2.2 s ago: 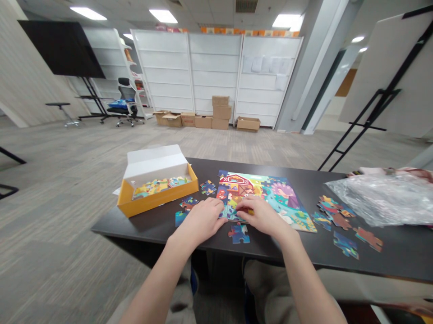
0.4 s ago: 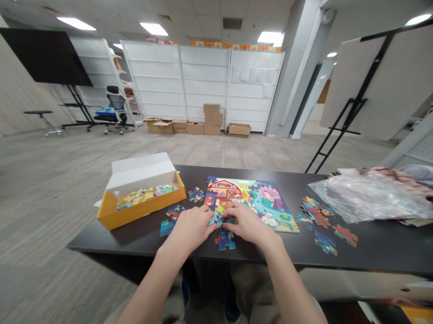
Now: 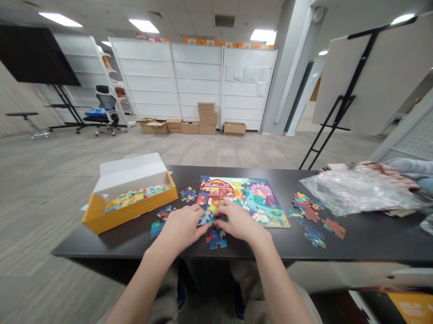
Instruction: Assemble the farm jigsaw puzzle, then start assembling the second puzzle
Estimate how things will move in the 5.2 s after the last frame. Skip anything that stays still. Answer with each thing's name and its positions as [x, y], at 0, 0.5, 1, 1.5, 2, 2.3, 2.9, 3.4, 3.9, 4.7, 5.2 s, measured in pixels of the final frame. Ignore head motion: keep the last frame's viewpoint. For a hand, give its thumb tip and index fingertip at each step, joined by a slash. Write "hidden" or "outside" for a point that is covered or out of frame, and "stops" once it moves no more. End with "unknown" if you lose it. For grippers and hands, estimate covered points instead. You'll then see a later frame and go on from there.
blue puzzle piece with red patch: [216, 239] [216, 239] [218, 238] [217, 241] [220, 226] [228, 227] [239, 230] [228, 206] stops
left hand: [207, 223]/[203, 220] [202, 216]/[202, 205] [216, 253]/[217, 235] [215, 252]/[220, 231] [218, 224]/[221, 213] [229, 224]/[229, 210] [236, 228]/[235, 215] [227, 209]/[225, 205] [228, 209]/[227, 195] [224, 204]/[224, 202] [225, 205]/[227, 202]
right hand: [215, 223]/[215, 220] [243, 197]/[240, 193] [247, 198]/[244, 198] [244, 200]/[241, 201] [229, 205]/[226, 207] [225, 224]/[228, 223] [241, 235]/[237, 226] [239, 202]/[240, 204] [234, 203]/[234, 206] [248, 202]/[246, 203] [246, 206]/[244, 207]

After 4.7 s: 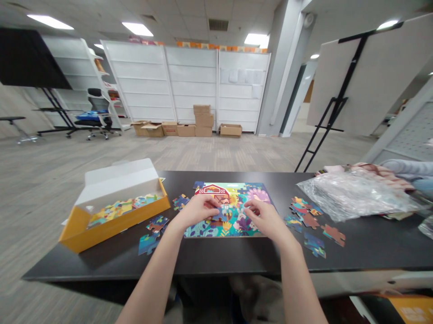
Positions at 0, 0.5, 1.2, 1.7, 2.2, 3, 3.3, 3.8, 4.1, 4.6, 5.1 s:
blue puzzle piece with red patch: [223, 213] [224, 212] [222, 212] [201, 196] [156, 198] [128, 244] stops
dark blue and orange puzzle piece: [181, 202] [181, 202] [181, 202] [181, 202] [181, 202] [181, 202] [181, 202] [186, 201] [187, 200] [185, 203] [173, 215]
left hand: [219, 212]/[219, 210] [221, 213]/[222, 210] [216, 210]/[220, 208] [201, 195]/[202, 190] [151, 194]/[154, 191] [126, 235]/[127, 237] [164, 213]/[168, 216] [184, 204]/[181, 202] [184, 203]/[182, 203] [180, 209]/[180, 205] [163, 220]/[168, 208]
right hand: [245, 209]/[243, 210] [242, 214]/[241, 215] [242, 214]/[241, 216] [244, 213]/[243, 214] [244, 213]/[243, 215] [240, 213]/[240, 214] [240, 212]/[239, 213] [239, 214]/[238, 215] stops

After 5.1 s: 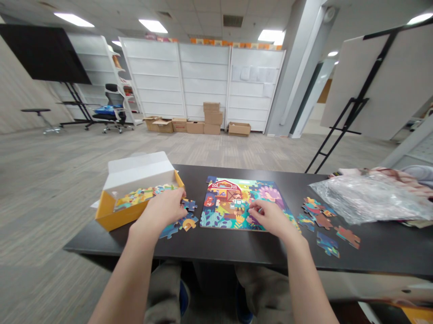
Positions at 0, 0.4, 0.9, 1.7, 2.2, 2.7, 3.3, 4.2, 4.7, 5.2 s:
dark blue and orange puzzle piece: [189, 205] [194, 196] [235, 200] [228, 210] [229, 208] [232, 193] [233, 191] [223, 190] hidden hidden
brown puzzle piece: [323, 221] [323, 221] [323, 221] [323, 221] [323, 221] [323, 221] [323, 221] [328, 216] [283, 206] [241, 211]
left hand: [180, 208]/[184, 198] [192, 200]/[196, 184] [232, 209]/[237, 194] [226, 215]/[222, 213] [227, 216]/[232, 202] [228, 194]/[229, 192] [229, 194]/[232, 189] [215, 195]/[218, 194] [235, 204]/[239, 202] [239, 207]/[240, 193]
right hand: [251, 210]/[249, 212] [251, 205]/[250, 208] [238, 206]/[236, 201] [228, 216]/[228, 206] [233, 208]/[231, 203] [251, 198]/[249, 197] [340, 211]/[336, 211] [322, 216]/[325, 212] [286, 201]/[286, 196] [245, 204]/[247, 204]

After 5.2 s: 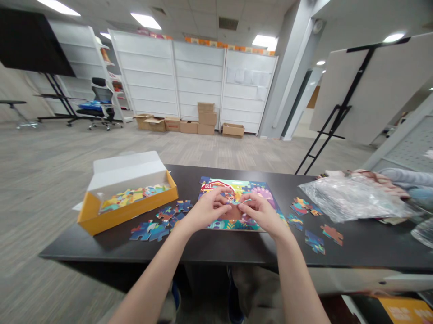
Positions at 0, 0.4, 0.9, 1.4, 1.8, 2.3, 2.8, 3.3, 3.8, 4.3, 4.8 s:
brown puzzle piece: [234, 212] [232, 212] [233, 205] [228, 209] [217, 201] [215, 204] [215, 206] stops
left hand: [231, 208]/[233, 194] [230, 208]/[232, 197] [228, 201]/[229, 195] [221, 205]/[225, 202] [214, 204]/[216, 197] [207, 204]/[209, 203] [208, 209]/[209, 205] [205, 203]/[211, 204] [199, 200]/[206, 198] [204, 201]/[206, 201] [210, 208]/[215, 203]
right hand: [238, 205]/[239, 205] [237, 204]/[237, 205] [240, 201]/[239, 200] [234, 201]/[229, 202] [223, 201]/[222, 193] [219, 200]/[215, 199] [220, 205]/[216, 201] [246, 199]/[244, 199] [258, 200]/[256, 199] [249, 205]/[247, 205] [246, 207]/[244, 206]

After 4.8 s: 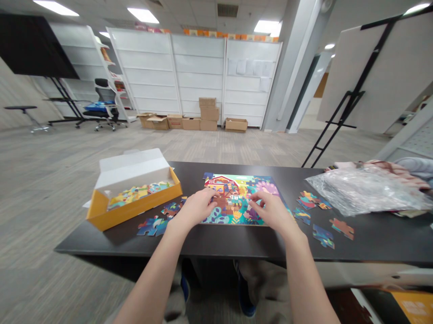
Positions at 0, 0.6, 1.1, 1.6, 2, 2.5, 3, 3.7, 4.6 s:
teal and blue puzzle piece: [302, 215] [302, 215] [302, 215] [302, 215] [302, 215] [304, 216] [302, 198] [251, 178] [251, 181]
right hand: [251, 201]/[249, 201] [249, 202]/[247, 201] [260, 202]/[258, 200] [325, 210]/[325, 212] [324, 218]/[325, 216] [302, 220]/[301, 212] [298, 194]/[299, 190] [253, 174]/[249, 172] [251, 179]/[250, 179]

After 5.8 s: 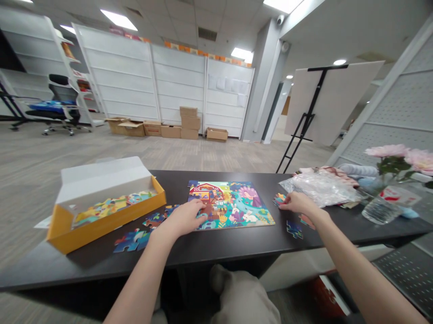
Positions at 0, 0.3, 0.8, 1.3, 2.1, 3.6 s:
red and teal puzzle piece: [281, 203] [281, 203] [262, 185] [207, 193] [206, 194] [210, 193]
left hand: [206, 216]/[207, 210] [205, 215]/[206, 210] [178, 199]/[183, 198] [182, 202]/[187, 202] [188, 201]/[191, 199] [186, 203]/[190, 200]
right hand: [280, 206]/[286, 205] [281, 206]/[287, 207] [261, 184]/[266, 184] [209, 196]/[208, 190] [208, 195]/[209, 190] [215, 190]/[214, 188]

